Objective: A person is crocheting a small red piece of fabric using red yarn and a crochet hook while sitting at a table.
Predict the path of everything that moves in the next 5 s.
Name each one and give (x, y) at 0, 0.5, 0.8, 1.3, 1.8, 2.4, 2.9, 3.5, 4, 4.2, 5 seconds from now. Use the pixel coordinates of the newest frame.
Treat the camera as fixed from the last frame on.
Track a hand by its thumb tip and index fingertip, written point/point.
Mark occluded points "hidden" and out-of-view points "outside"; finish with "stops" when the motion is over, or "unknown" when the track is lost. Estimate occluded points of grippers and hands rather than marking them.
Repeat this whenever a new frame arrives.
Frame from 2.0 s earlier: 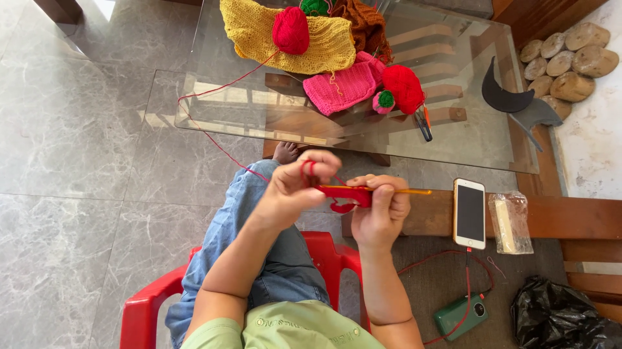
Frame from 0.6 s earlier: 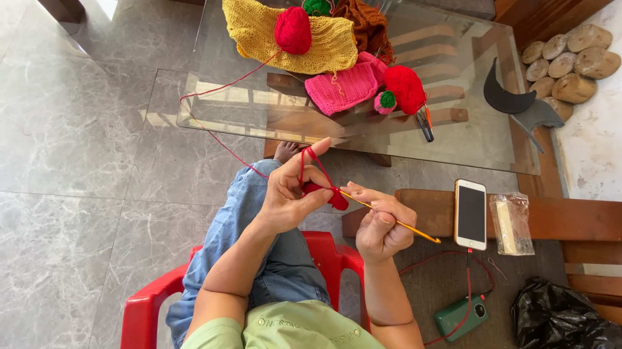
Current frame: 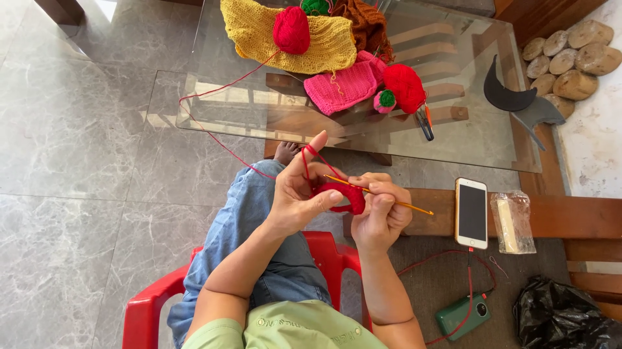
orange crochet hook: (379, 195) (366, 196) (387, 206) (389, 211) (385, 213) (382, 210) (392, 212) (374, 199) (381, 188) (383, 190) (366, 214)
small red crochet piece: (345, 197) (339, 198) (329, 190) (324, 203) (320, 212) (330, 202) (322, 207) (345, 205) (352, 199) (348, 201) (335, 188)
left hand: (343, 199)/(324, 136) (342, 198)/(320, 136) (334, 194)/(320, 137) (324, 200)/(334, 148) (319, 208)/(343, 165) (343, 204)/(319, 141) (323, 200)/(332, 153) (353, 207)/(337, 160) (346, 203)/(342, 160) (338, 203)/(339, 166) (333, 180)/(332, 161)
right hand: (384, 198)/(368, 193) (371, 207)/(359, 190) (393, 213)/(377, 198) (394, 219)/(376, 207) (395, 220)/(374, 210) (389, 218)/(371, 206) (403, 219)/(385, 208) (381, 203)/(366, 197) (406, 190)/(387, 187) (410, 189)/(390, 189) (353, 206)/(354, 197)

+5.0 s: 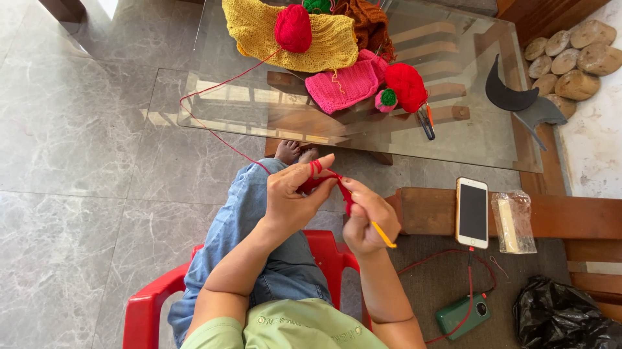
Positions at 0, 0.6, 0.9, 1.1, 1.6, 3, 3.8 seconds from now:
orange crochet hook: (367, 213) (373, 215) (390, 197) (377, 189) (387, 195) (385, 209) (370, 196)
small red crochet piece: (336, 187) (341, 194) (349, 198) (348, 199) (372, 210) (323, 187) (341, 198)
left hand: (334, 179)/(333, 159) (333, 190)/(327, 161) (332, 188)/(332, 171) (341, 197)/(338, 174) (336, 204)/(323, 202) (330, 188)/(311, 136) (347, 204)/(334, 144)
right hand: (355, 205)/(355, 196) (373, 217)/(366, 204) (407, 198)/(393, 198) (392, 189)/(377, 190) (405, 186)/(387, 192) (392, 212)/(375, 202) (373, 201)/(360, 193)

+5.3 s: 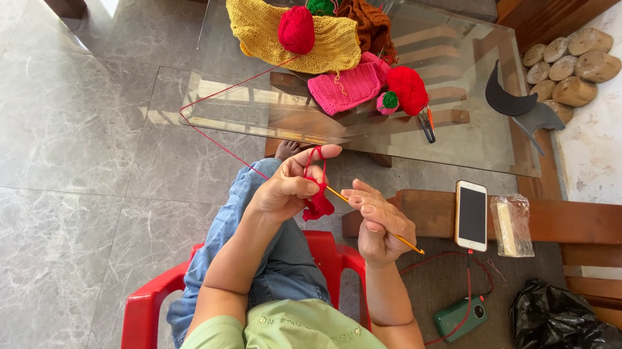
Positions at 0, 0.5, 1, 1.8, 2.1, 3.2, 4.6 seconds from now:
orange crochet hook: (374, 219) (383, 204) (379, 197) (425, 220) (479, 247) (535, 274) (499, 309)
small red crochet piece: (317, 203) (321, 198) (328, 185) (400, 246) (439, 258) (490, 279) (460, 313)
smooth crimson yarn ball: (295, 30) (295, 30) (295, 30) (295, 30) (295, 30) hidden (299, 55)
left hand: (315, 192)/(334, 148) (321, 194)/(331, 151) (329, 194)/(329, 151) (273, 214)/(280, 197) (130, 104)/(143, 82) unknown
right hand: (372, 226)/(362, 211) (391, 211)/(375, 200) (395, 200)/(376, 192) (445, 209)/(423, 216) (502, 237)/(479, 245) (561, 275)/(539, 271) (521, 313)/(501, 302)

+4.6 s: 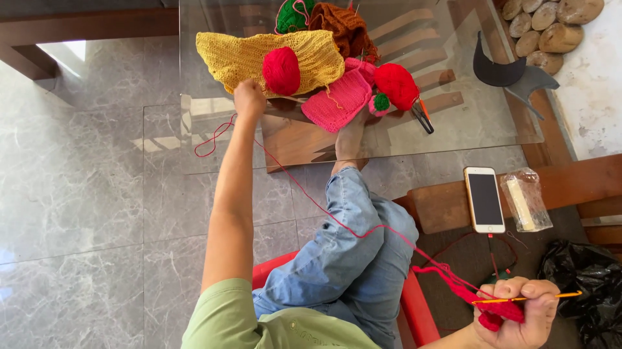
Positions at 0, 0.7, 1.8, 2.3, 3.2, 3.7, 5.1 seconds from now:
orange crochet hook: (527, 299) outside (467, 238) (418, 236) (407, 230) (410, 239) (402, 240)
small red crochet piece: (491, 308) outside (427, 253) (401, 259) (392, 250) (388, 257) (358, 260)
left hand: (255, 87)/(258, 87) (325, 276)/(349, 251) outside (362, 255)/(363, 220) (342, 251)/(337, 246) (355, 229)/(334, 194) (363, 260)/(359, 226)
right hand: (549, 299)/(528, 292) outside/(516, 344) (494, 239)/(467, 233) (434, 232)/(414, 233) (422, 219)/(406, 223) (429, 234)/(411, 233) (425, 240)/(408, 234)

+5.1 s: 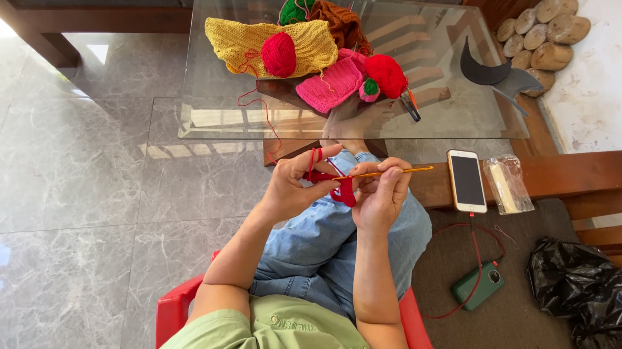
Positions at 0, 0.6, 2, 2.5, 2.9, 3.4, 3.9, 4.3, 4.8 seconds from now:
orange crochet hook: (381, 174) (387, 177) (386, 191) (367, 175) (373, 178) (383, 176) (402, 177) (387, 177) (386, 187)
small red crochet piece: (338, 188) (335, 188) (334, 190) (344, 185) (332, 170) (359, 189) (378, 192) (367, 191) (362, 193)
left hand: (342, 185)/(339, 148) (337, 186)/(339, 143) (336, 182)/(331, 147) (346, 181)/(347, 150) (352, 171)/(346, 140) (321, 174)/(320, 188) (316, 178)/(316, 193) (337, 154)/(321, 166) (357, 207)/(307, 105)
right hand: (401, 171)/(387, 169) (404, 177)/(391, 175) (397, 193)/(385, 189) (385, 175)/(372, 175) (375, 174)/(360, 173) (400, 172)/(384, 176) (421, 171)/(404, 177) (405, 170)/(391, 176) (404, 187)/(386, 185)

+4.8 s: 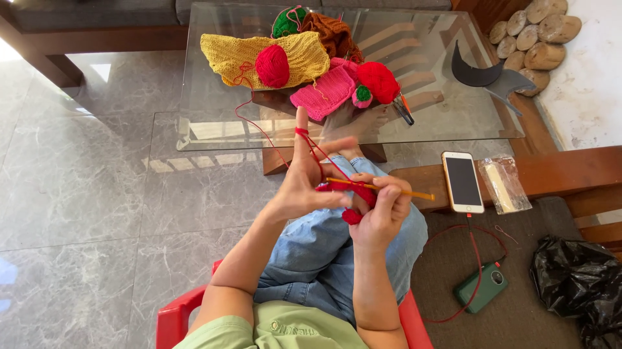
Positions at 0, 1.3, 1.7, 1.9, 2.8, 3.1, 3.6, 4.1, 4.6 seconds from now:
orange crochet hook: (379, 188) (392, 202) (388, 203) (386, 196) (367, 197) (360, 187) (373, 187) (382, 194) (383, 194)
small red crochet piece: (356, 195) (348, 198) (342, 205) (344, 207) (329, 190) (334, 193) (333, 193) (320, 194) (322, 195)
left hand: (350, 208)/(298, 111) (340, 197)/(315, 120) (331, 197)/(326, 129) (328, 201)/(334, 136) (347, 187)/(303, 125) (344, 196)/(304, 124) (340, 198)/(307, 121) (329, 198)/(319, 125) (328, 197)/(329, 139)
right hand: (396, 187)/(379, 186) (408, 204)/(395, 198) (401, 205)/(387, 200) (405, 196)/(389, 195) (352, 188)/(351, 182) (365, 191)/(357, 182) (383, 190)/(371, 184) (392, 198)/(380, 191) (395, 196)/(381, 191)

